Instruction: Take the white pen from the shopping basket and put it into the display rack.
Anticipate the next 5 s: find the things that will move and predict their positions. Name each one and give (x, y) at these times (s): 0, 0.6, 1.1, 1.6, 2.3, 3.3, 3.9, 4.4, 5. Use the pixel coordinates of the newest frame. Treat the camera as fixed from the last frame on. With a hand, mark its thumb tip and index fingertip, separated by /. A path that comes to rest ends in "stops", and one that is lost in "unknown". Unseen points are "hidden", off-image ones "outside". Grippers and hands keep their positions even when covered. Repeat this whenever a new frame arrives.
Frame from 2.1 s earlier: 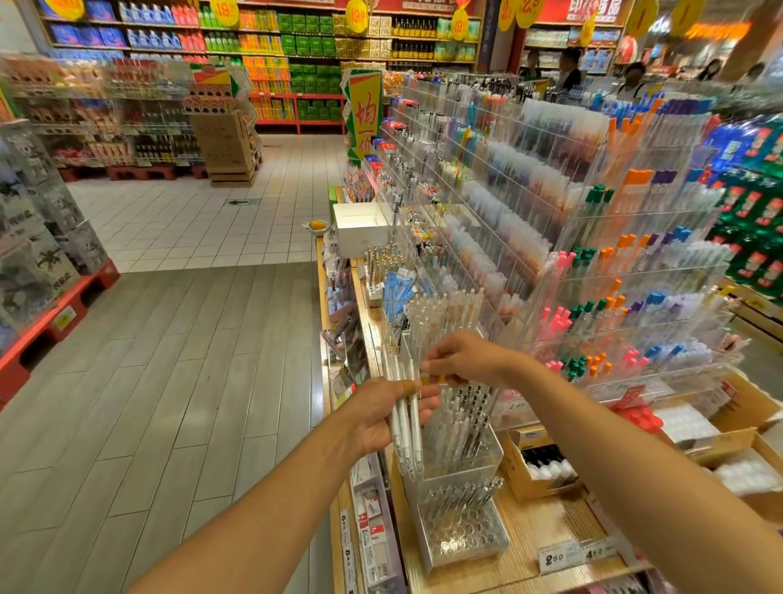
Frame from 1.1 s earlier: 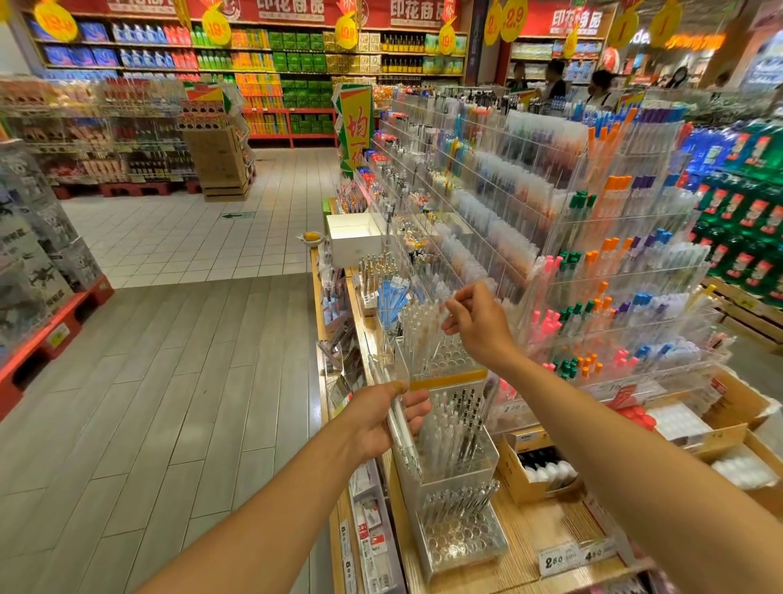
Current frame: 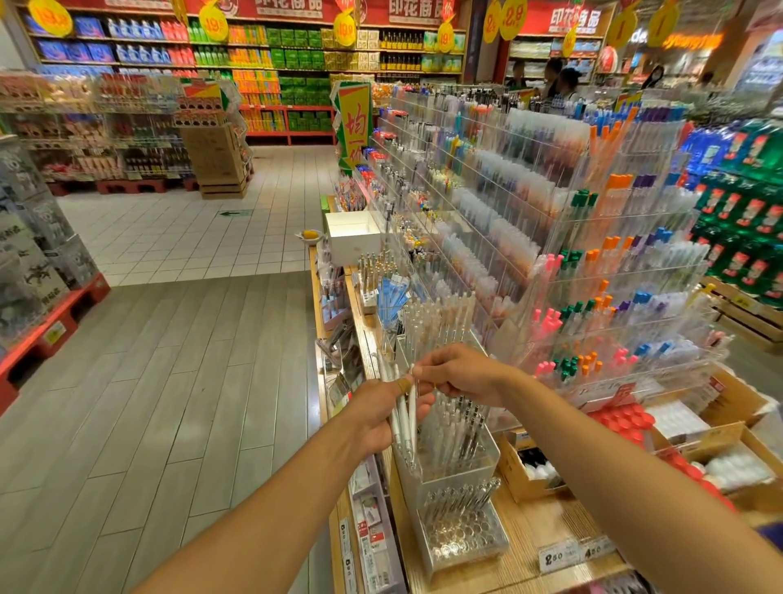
bunch of white pens: (403, 414) (402, 432) (397, 418) (401, 407) (398, 426) (404, 407) (412, 405) (408, 402) (418, 400)
left hand: (417, 378)/(430, 389) (413, 395)/(428, 402) (415, 393)/(425, 394) (423, 382)/(430, 382) (413, 386)/(424, 392) (416, 369)/(430, 378) (424, 369)/(438, 379) (418, 371)/(434, 380) (433, 367)/(446, 379)
right hand: (413, 372)/(412, 383) (482, 287)/(489, 291) (425, 328)/(436, 327) (419, 369)/(413, 377) (479, 298)/(475, 302) (435, 345)/(443, 346) (422, 343)/(431, 333) (443, 325)/(441, 318) (432, 361)/(431, 375)

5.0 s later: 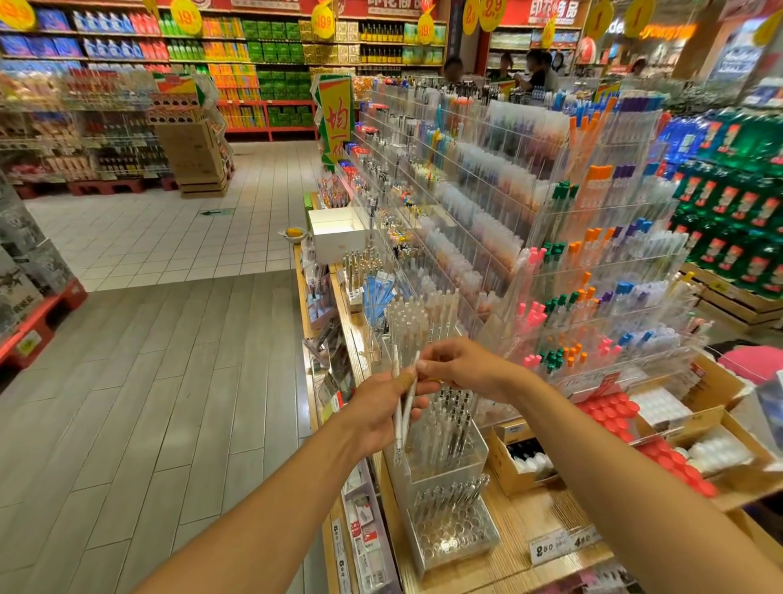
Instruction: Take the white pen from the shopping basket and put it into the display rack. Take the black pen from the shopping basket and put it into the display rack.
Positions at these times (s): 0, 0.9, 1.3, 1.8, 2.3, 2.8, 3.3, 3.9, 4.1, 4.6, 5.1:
bunch of white pens: (404, 402) (394, 405) (398, 397) (414, 391) (453, 320) (429, 333) hidden hidden hidden hidden hidden
left hand: (418, 368)/(432, 379) (393, 368)/(413, 379) (400, 369)/(416, 379) (419, 363)/(436, 368) (395, 339)/(398, 330) (399, 327)/(404, 313) (401, 337)/(399, 331) (390, 496)/(397, 508) outside outside outside
right hand: (417, 361)/(416, 376) (436, 288)/(438, 293) (429, 313)/(433, 322) (419, 354)/(416, 365) (471, 294)/(465, 302) (435, 318)/(435, 328) (433, 326)/(443, 345) (498, 488)/(485, 495) outside outside outside

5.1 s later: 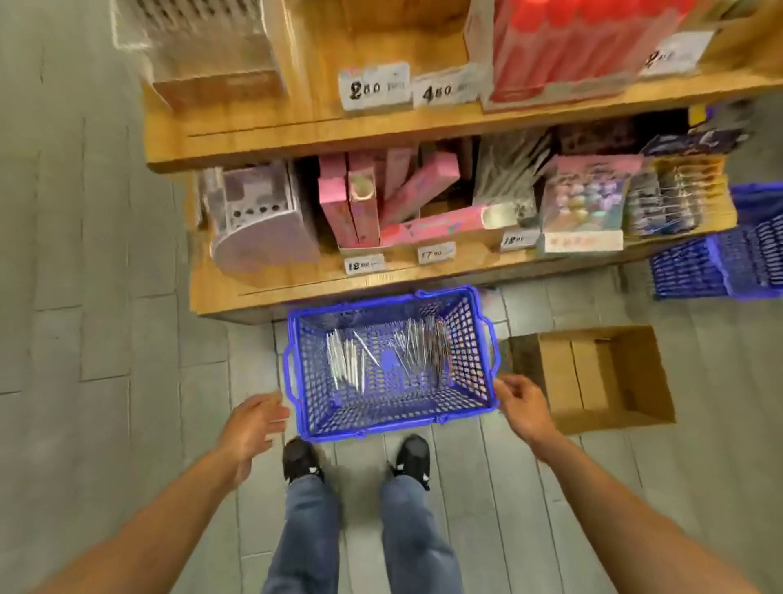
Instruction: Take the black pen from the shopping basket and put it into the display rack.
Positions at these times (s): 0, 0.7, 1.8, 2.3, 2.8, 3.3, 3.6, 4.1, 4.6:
blue shopping basket: (391, 364) (386, 363) (70, 479) outside outside (40, 253) (81, 253) (111, 265) (119, 271)
left hand: (282, 394)/(288, 399) (295, 376)/(298, 381) outside outside outside outside outside outside (2, 269)/outside
right hand: (494, 391)/(499, 392) (479, 357)/(485, 362) (258, 410)/(280, 422) (87, 311)/(100, 331) (60, 232)/(54, 244) (135, 227)/(143, 239) (168, 235)/(170, 244) (190, 247)/(192, 254) (189, 255)/(207, 251)

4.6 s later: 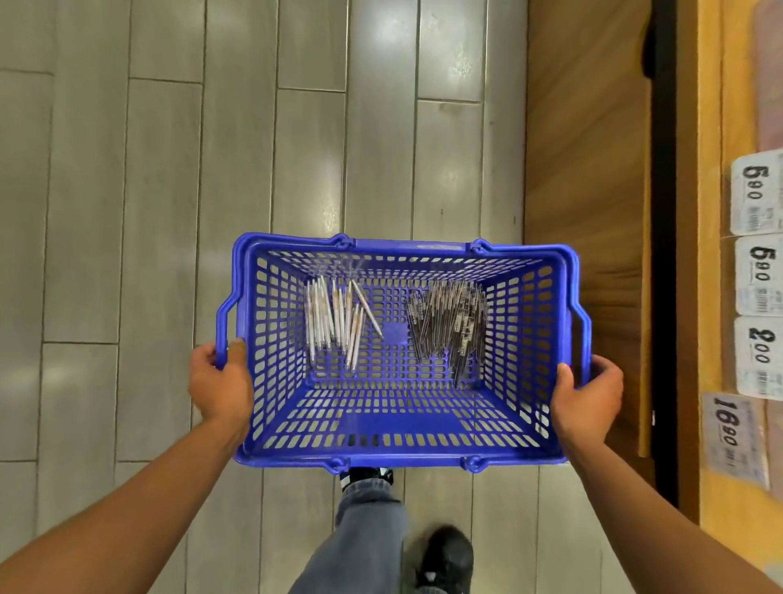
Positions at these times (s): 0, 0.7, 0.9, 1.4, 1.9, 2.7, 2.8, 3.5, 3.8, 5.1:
bunch of white pens: (335, 318) (335, 318) (335, 318) (333, 335) (330, 337) (326, 355) (323, 357) (310, 363) (328, 357) (317, 359)
left hand: (237, 340)/(232, 351) (324, 307)/(330, 307) (324, 303)/(327, 303) (315, 313)/(325, 311) (322, 324)/(327, 316) (336, 315)/(346, 328) (334, 322)/(340, 332) (321, 324)/(321, 326) (339, 323)/(345, 324) (328, 325)/(327, 329)
right hand: (565, 367)/(589, 363) (377, 321)/(384, 307) (377, 321)/(379, 321) (352, 332)/(356, 346) (362, 335)/(364, 340) (324, 353)/(332, 353) (325, 352)/(331, 351) (346, 322)/(355, 331) (330, 343)/(331, 340) (347, 319)/(348, 324)

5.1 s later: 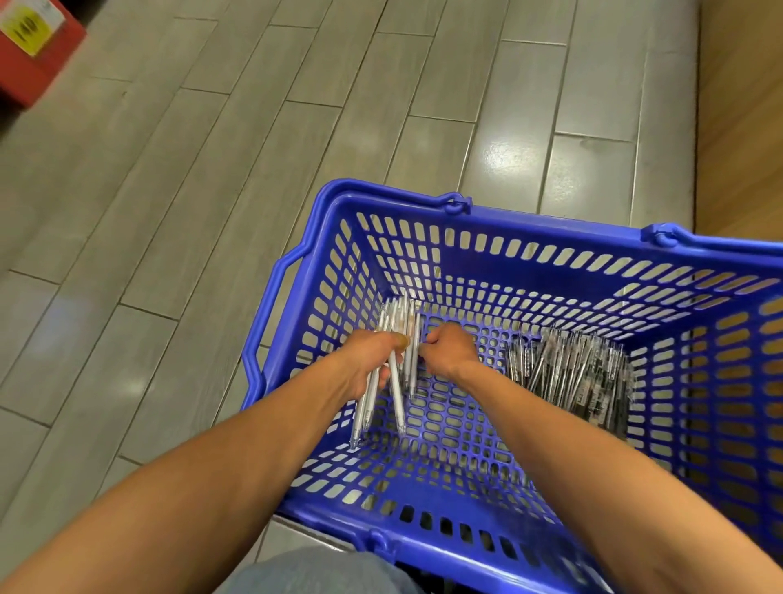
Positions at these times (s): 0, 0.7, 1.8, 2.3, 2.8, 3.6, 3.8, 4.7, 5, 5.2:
bunch of white pens: (378, 383) (383, 377) (386, 370) (361, 386) (367, 404) stops
left hand: (404, 340)/(401, 348) (413, 330)/(408, 345) (428, 327)/(419, 340) (387, 337)/(364, 336) (393, 363)/(379, 357) (384, 359)/(384, 357) (385, 358)/(384, 357) (391, 359)/(377, 349) stops
right hand: (427, 349)/(427, 355) (409, 358)/(410, 353) (403, 361)/(399, 361) (393, 343)/(398, 354) (404, 353)/(414, 364) (404, 337)/(415, 344) (400, 352)/(412, 341) (406, 364)/(405, 363) (380, 331)/(395, 333) (382, 332)/(397, 330)

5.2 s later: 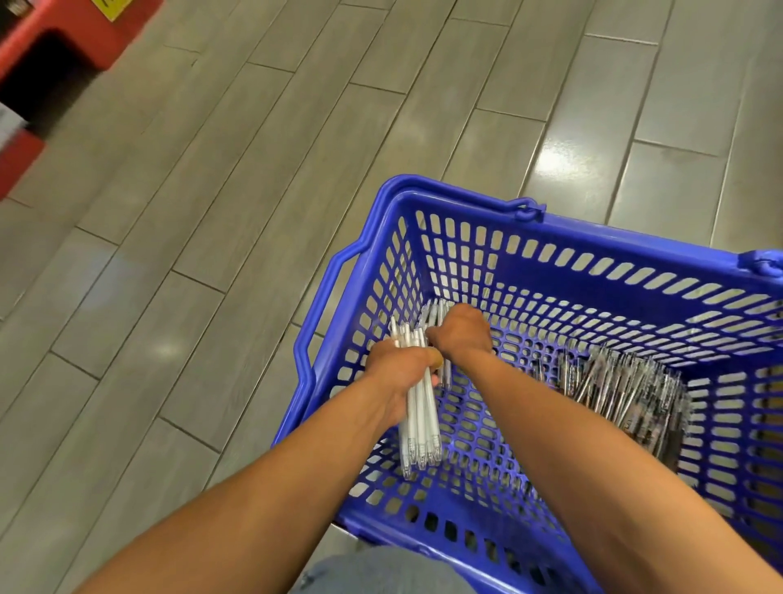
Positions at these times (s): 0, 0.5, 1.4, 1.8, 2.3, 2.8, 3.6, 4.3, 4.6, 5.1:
left hand: (439, 365)/(431, 352) (445, 359)/(438, 353) (434, 373)/(427, 363) (439, 372)/(434, 367) (438, 364)/(446, 368) (432, 377)/(433, 370) (444, 354)/(442, 356) (432, 380)/(429, 368) (431, 382)/(429, 370) (436, 368)/(435, 365)
right hand: (428, 330)/(444, 330) (439, 347)/(437, 347) (444, 340)/(454, 330) (458, 366)/(458, 341) (427, 393)/(423, 369) (432, 351)/(456, 327) (439, 380)/(427, 362) (450, 360)/(451, 366) (434, 361)/(449, 352) (450, 366)/(440, 359)

